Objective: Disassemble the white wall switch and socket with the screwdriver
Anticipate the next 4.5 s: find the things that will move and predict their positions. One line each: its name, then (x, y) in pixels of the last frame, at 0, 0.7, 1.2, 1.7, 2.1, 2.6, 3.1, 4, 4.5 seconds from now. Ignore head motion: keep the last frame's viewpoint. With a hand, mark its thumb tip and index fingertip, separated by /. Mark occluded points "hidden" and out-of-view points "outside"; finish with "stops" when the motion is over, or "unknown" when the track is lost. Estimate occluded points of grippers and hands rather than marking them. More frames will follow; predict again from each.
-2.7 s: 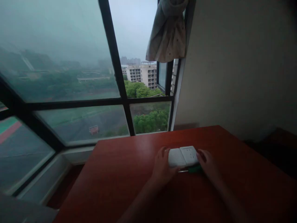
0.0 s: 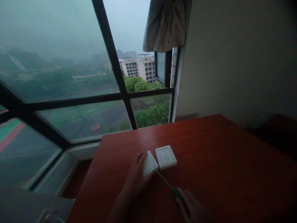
white square switch frame: (149, 164) (149, 164) (148, 163) (149, 164) (149, 165) (149, 165) (149, 165) (149, 164) (125, 157)
left hand: (150, 171)/(147, 154) (151, 171)/(147, 154) (151, 170)/(147, 154) (151, 171)/(147, 154) (153, 174)/(148, 154) (153, 174)/(149, 154) (152, 173)/(149, 154) (153, 175)/(148, 154) (129, 159)/(124, 147)
right hand: (178, 202)/(176, 191) (177, 202)/(173, 190) (175, 190)/(170, 199) (177, 192)/(173, 193) (178, 192)/(175, 198) (179, 201)/(176, 194) (179, 193)/(173, 196) (183, 193)/(178, 193) (181, 197)/(176, 195)

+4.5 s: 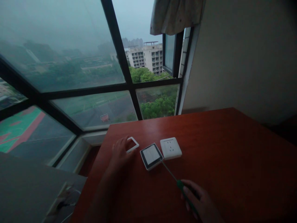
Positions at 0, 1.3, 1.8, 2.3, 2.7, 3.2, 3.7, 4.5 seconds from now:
green-handled screwdriver: (178, 182) (183, 162) (175, 150) (190, 163) (185, 157) (188, 172) (189, 173) (179, 166)
square wall switch body: (151, 157) (157, 165) (159, 167) (161, 168) (161, 168) (161, 170) (158, 169) (159, 168)
white switch rocker: (154, 154) (159, 163) (161, 165) (162, 165) (162, 165) (161, 166) (127, 148) (141, 150)
white switch rocker: (148, 157) (152, 165) (155, 167) (158, 169) (157, 168) (156, 171) (153, 168) (154, 168)
left hand: (134, 148)/(129, 137) (158, 175)/(156, 154) (162, 176)/(161, 156) (164, 177)/(162, 156) (164, 176)/(162, 157) (165, 177)/(163, 156) (130, 151)/(125, 143) (156, 180)/(155, 157)
right hand: (184, 186)/(179, 184) (193, 166)/(183, 164) (181, 149)/(181, 153) (191, 161)/(191, 166) (188, 158)/(188, 161) (191, 169)/(190, 176) (192, 173)/(189, 175) (184, 169)/(180, 170)

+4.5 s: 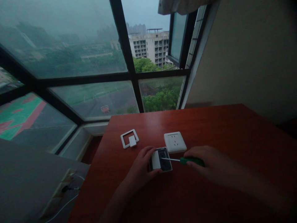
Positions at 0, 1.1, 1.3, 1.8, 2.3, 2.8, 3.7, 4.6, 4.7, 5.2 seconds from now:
green-handled screwdriver: (182, 160) (186, 163) (189, 166) (191, 167) (191, 165) (194, 155) (183, 150) (179, 153) stops
white square switch frame: (129, 138) (129, 138) (129, 138) (138, 138) stops
white switch rocker: (156, 160) (151, 154) (130, 142) (138, 148) (135, 143) stops
left hand: (157, 171)/(157, 150) (153, 161)/(150, 144) (135, 147)/(131, 136) (140, 152)/(137, 140) (138, 147)/(139, 136) (162, 173)/(160, 150) (165, 173)/(161, 150) stops
right hand: (189, 163)/(184, 164) (189, 160)/(186, 163) (193, 165)/(189, 166) (196, 166)/(191, 167) (197, 165)/(192, 166) (206, 160)/(198, 152) (186, 146)/(186, 144) (181, 151)/(183, 150) (180, 153)/(183, 152) (178, 151)/(183, 150)

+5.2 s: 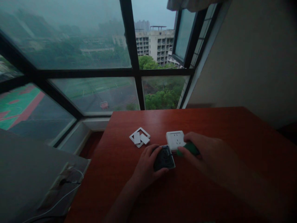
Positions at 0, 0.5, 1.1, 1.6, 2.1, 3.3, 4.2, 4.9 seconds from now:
green-handled screwdriver: (181, 151) (177, 145) stops
right hand: (182, 149)/(186, 148) (176, 139)/(176, 136) (173, 137)/(179, 138) (175, 135)/(172, 129) (176, 136)/(179, 136) (177, 139)/(178, 137) (176, 144)/(171, 137) (179, 139)/(171, 132)

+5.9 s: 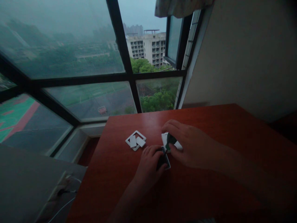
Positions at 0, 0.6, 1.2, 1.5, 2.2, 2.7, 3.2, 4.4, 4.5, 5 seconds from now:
green-handled screwdriver: (169, 144) (169, 144) (169, 146) (170, 146) (171, 145) (172, 145) (173, 145) (172, 146) (172, 146) (175, 146)
right hand: (171, 143)/(164, 135) (169, 141)/(164, 137) (173, 146)/(164, 136) (174, 145)/(165, 137) (175, 144)/(166, 137) (175, 142)/(168, 134) (177, 142)/(171, 136) (176, 143)/(169, 136) (175, 142)/(170, 138) (178, 141)/(176, 140)

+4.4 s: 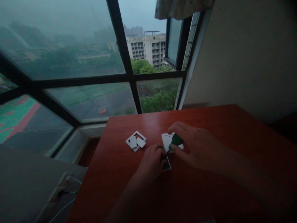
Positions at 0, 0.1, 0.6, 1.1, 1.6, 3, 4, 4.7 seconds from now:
green-handled screwdriver: (172, 146) (172, 147) (176, 146) (194, 153) (195, 160) (194, 162) (188, 155) (171, 153)
small metal screw: hidden hidden hidden hidden hidden (148, 152) hidden (132, 158)
left hand: (163, 162)/(165, 158) (163, 161)/(165, 158) (163, 161)/(165, 158) (163, 156)/(165, 156) (164, 153)/(165, 151) (147, 153)/(150, 152) (143, 162)/(141, 151) (157, 171)/(153, 151)
right hand: (176, 144)/(170, 137) (175, 143)/(171, 138) (178, 142)/(176, 140) (201, 148)/(199, 147) (202, 154)/(200, 154) (202, 156)/(200, 156) (197, 149)/(196, 148) (177, 149)/(176, 148)

